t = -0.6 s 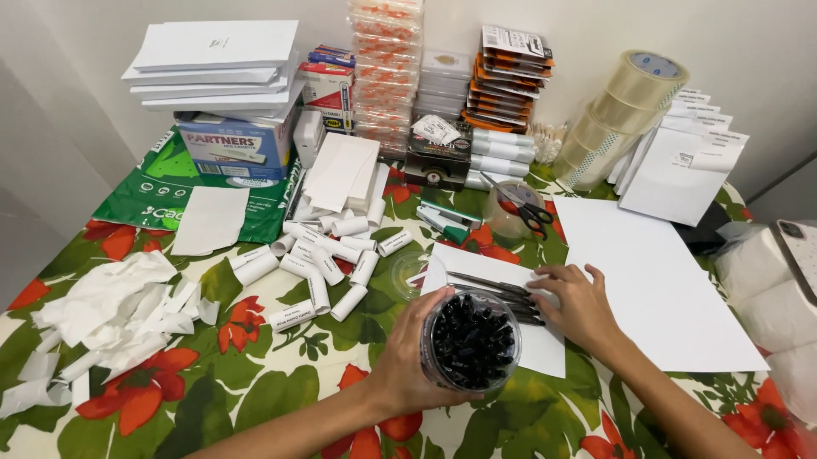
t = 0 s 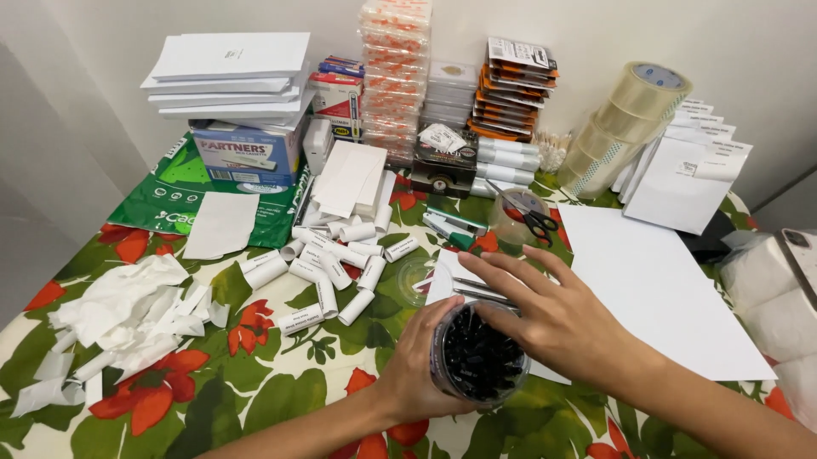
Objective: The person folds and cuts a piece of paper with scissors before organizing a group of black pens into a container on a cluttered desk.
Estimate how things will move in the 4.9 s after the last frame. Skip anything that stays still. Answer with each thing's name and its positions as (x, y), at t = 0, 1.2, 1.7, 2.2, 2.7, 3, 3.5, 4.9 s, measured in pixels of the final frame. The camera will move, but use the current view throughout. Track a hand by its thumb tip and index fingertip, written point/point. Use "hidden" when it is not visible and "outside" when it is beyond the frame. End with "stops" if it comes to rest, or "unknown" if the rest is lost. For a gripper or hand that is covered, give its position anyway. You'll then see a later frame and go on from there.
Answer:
clear plastic tub of black pens: (479, 353) (473, 340) (457, 318) (457, 318) (475, 361) (483, 384) (480, 372) (462, 348)
black pen: hidden hidden (539, 250) (505, 282) stops
clear round plastic lid: (419, 279) (419, 279) (419, 279) (419, 279) (419, 279) (419, 279) (420, 282) (466, 320)
left hand: (487, 401)/(456, 298) (485, 392)/(445, 289) (477, 367)/(429, 277) (479, 367)/(431, 280) (485, 408)/(452, 312) (484, 433)/(461, 327) (482, 421)/(455, 316) (452, 338)/(458, 280)
right hand: (490, 318)/(479, 306) (490, 314)/(475, 299) (587, 261)/(592, 250) (534, 289)/(536, 282) (533, 285)/(529, 270) (479, 271)/(473, 261) (419, 308)/(422, 243) (490, 381)/(477, 334)

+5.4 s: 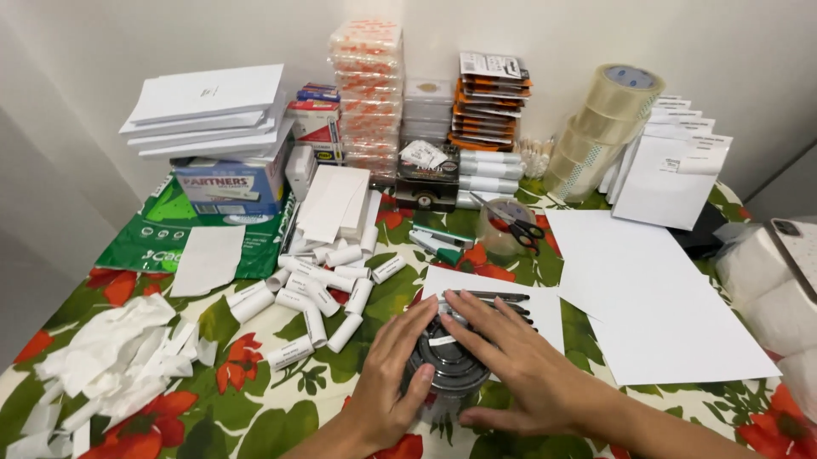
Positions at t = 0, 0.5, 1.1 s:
clear plastic tub of black pens: (448, 370) (492, 331) (590, 154)
clear round plastic lid: (449, 347) (513, 307) (615, 125)
left hand: (429, 363)/(436, 305) (495, 390)/(445, 277) (590, 191)/(568, 132)
right hand: (459, 421)/(443, 316) (516, 384)/(540, 249) (590, 185)/(615, 133)

